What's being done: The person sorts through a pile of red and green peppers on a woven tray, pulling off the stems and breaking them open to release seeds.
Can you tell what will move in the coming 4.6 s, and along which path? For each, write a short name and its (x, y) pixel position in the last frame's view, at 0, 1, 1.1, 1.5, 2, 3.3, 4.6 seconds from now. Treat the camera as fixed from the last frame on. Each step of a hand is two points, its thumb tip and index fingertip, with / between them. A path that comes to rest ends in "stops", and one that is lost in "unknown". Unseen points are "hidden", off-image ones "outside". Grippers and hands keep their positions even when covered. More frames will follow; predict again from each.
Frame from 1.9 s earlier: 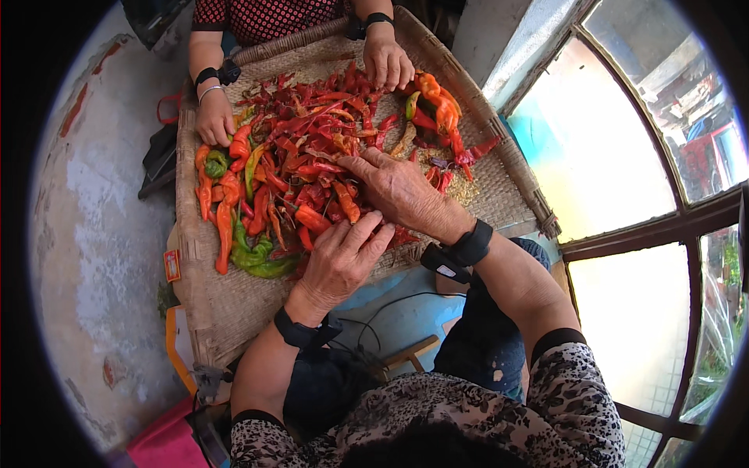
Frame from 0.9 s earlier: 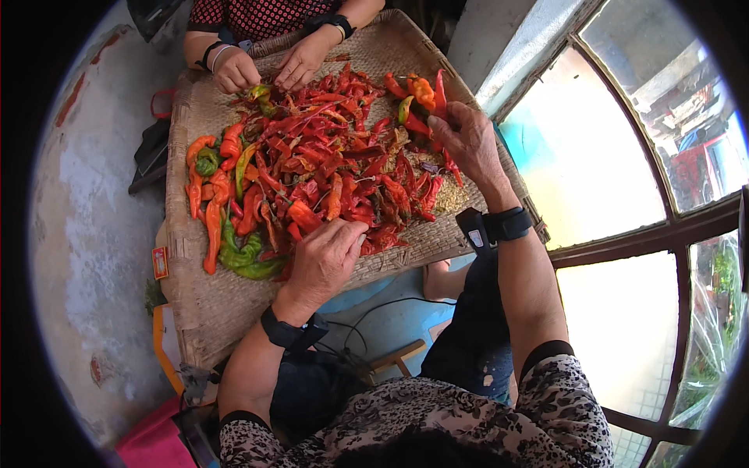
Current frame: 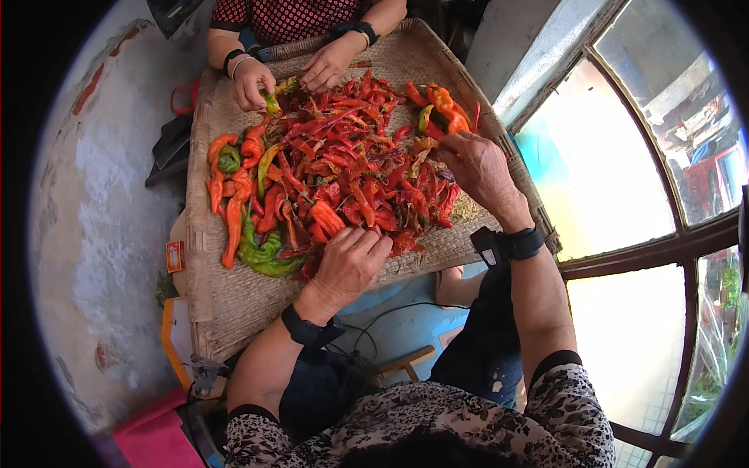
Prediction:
dried yellow-brown pepper: (424, 144) (424, 135) (426, 127) (373, 210) (472, 128) (487, 151) (487, 151)
left hand: (379, 248)/(385, 237) (380, 250)/(386, 240) (380, 250)/(385, 240) (385, 236)/(363, 192) (370, 221)/(370, 209) (377, 254)/(406, 238) (385, 255)/(397, 240)
right hand: (444, 153)/(443, 143) (435, 153)/(446, 149) (438, 147)/(449, 148) (378, 216)/(391, 220) (463, 137)/(472, 124) (443, 181)/(435, 159) (469, 153)/(467, 146)

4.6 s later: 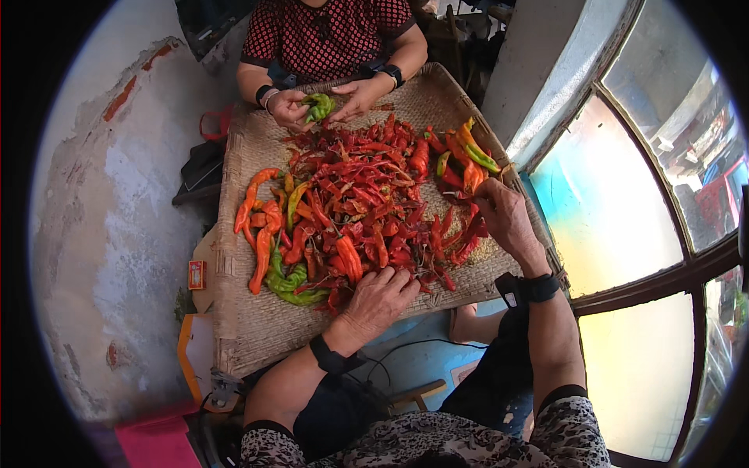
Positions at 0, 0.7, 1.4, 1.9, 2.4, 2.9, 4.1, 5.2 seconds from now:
small orange pepper: hidden hidden hidden hidden hidden hidden (356, 267) (437, 264)
left hand: (403, 295)/(415, 282) (396, 290)/(410, 278) (393, 289)/(410, 277) (400, 295)/(412, 282) (403, 294)/(413, 281) (395, 290)/(411, 277) (380, 261)/(383, 250) (409, 281)/(414, 270)
right hand: (483, 202)/(482, 195) (515, 192)/(514, 176) (479, 214)/(477, 211) (504, 213)/(496, 208) (450, 258)/(437, 237) (472, 226)/(474, 216) (480, 244)/(481, 239) (474, 212)/(477, 196)

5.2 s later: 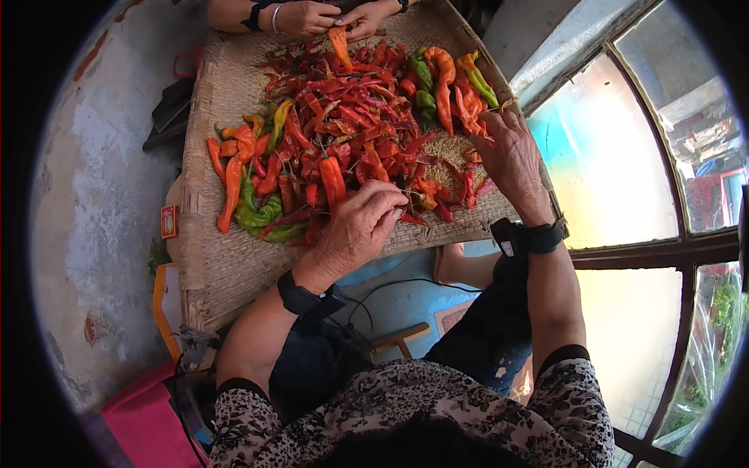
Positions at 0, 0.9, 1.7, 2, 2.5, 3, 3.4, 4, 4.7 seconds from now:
left hand: (396, 207)/(402, 194) (377, 212)/(390, 203) (379, 214)/(385, 208) (375, 216)/(387, 207) (377, 211)/(389, 202) (375, 214)/(386, 206) (376, 218)/(387, 210) (377, 218)/(387, 210) (386, 219)/(396, 208)
right hand: (471, 135)/(475, 118) (493, 107)/(492, 94) (482, 113)/(478, 106) (502, 120)/(504, 117) (458, 180)/(462, 168) (499, 123)/(503, 106) (453, 154)/(455, 144) (451, 153)/(453, 151) (416, 199)/(417, 177)

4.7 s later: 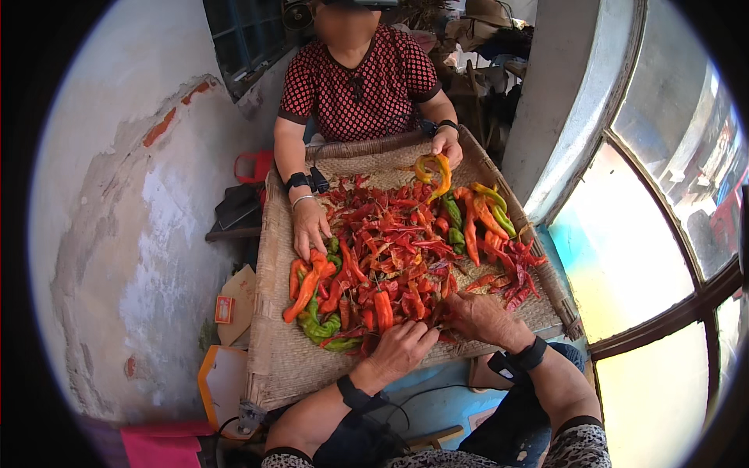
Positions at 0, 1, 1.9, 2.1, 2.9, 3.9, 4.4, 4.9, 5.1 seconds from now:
right hand: (450, 320)/(450, 302) (490, 259)/(491, 242) (478, 277)/(469, 261) (459, 287)/(450, 277) (483, 277)/(476, 275) (504, 251)/(509, 246) (464, 283)/(457, 265) (448, 302)/(450, 283) (449, 303)/(444, 277)

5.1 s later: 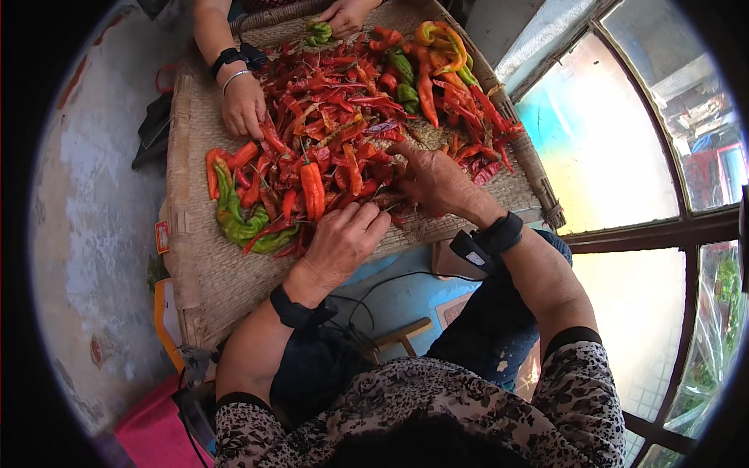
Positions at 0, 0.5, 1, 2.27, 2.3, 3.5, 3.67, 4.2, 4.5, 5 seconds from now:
slender red pepper: hidden hidden hidden (427, 203) (427, 203) (427, 203) (427, 203) (386, 193) hidden hidden
left hand: (369, 224)/(381, 212) (368, 225)/(381, 213) (371, 228)/(384, 215) (372, 225)/(385, 216) (372, 227)/(384, 217) (358, 216)/(367, 203) (343, 211)/(351, 200) (326, 213)/(336, 196) (339, 217)/(350, 204) (350, 228)/(360, 215)
right hand: (404, 176)/(395, 145) (421, 169)/(418, 146) (403, 191)/(397, 179) (473, 114)/(478, 93) (457, 133)/(459, 113) (494, 121)/(489, 104) (462, 135)/(462, 112) (416, 188)/(407, 178) (487, 105)/(484, 89) (398, 135)/(382, 94)

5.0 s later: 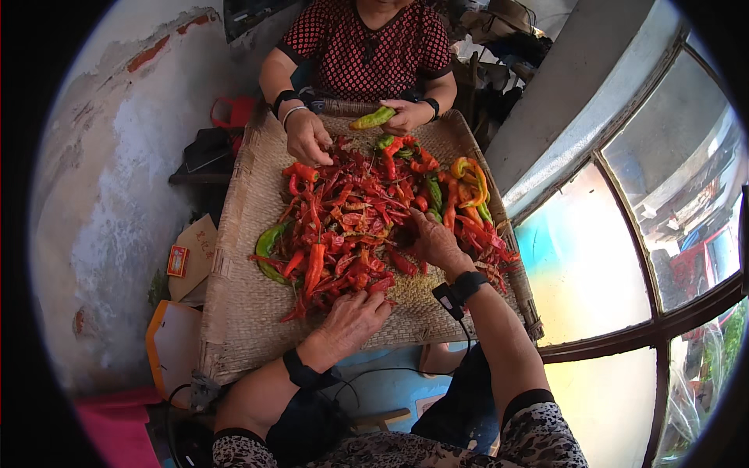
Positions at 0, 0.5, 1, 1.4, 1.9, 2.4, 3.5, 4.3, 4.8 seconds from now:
long red pepper: hidden (406, 258) (470, 265) (485, 260) (485, 260) (485, 260) hidden hidden hidden
left hand: (368, 312)/(379, 302) (353, 301)/(371, 287) (356, 307)/(371, 294) (354, 310)/(372, 294) (353, 307)/(371, 293) (355, 314)/(371, 297) (365, 301)/(368, 293) (374, 307)/(378, 301) (370, 307)/(384, 293)
right hand: (420, 242)/(414, 203) (421, 257)/(419, 246) (480, 253)/(478, 244) (519, 244)/(522, 240) (457, 305)/(465, 299) (452, 295)/(456, 283) (390, 237)/(389, 207) (402, 270)/(408, 265) (487, 226)/(490, 222)

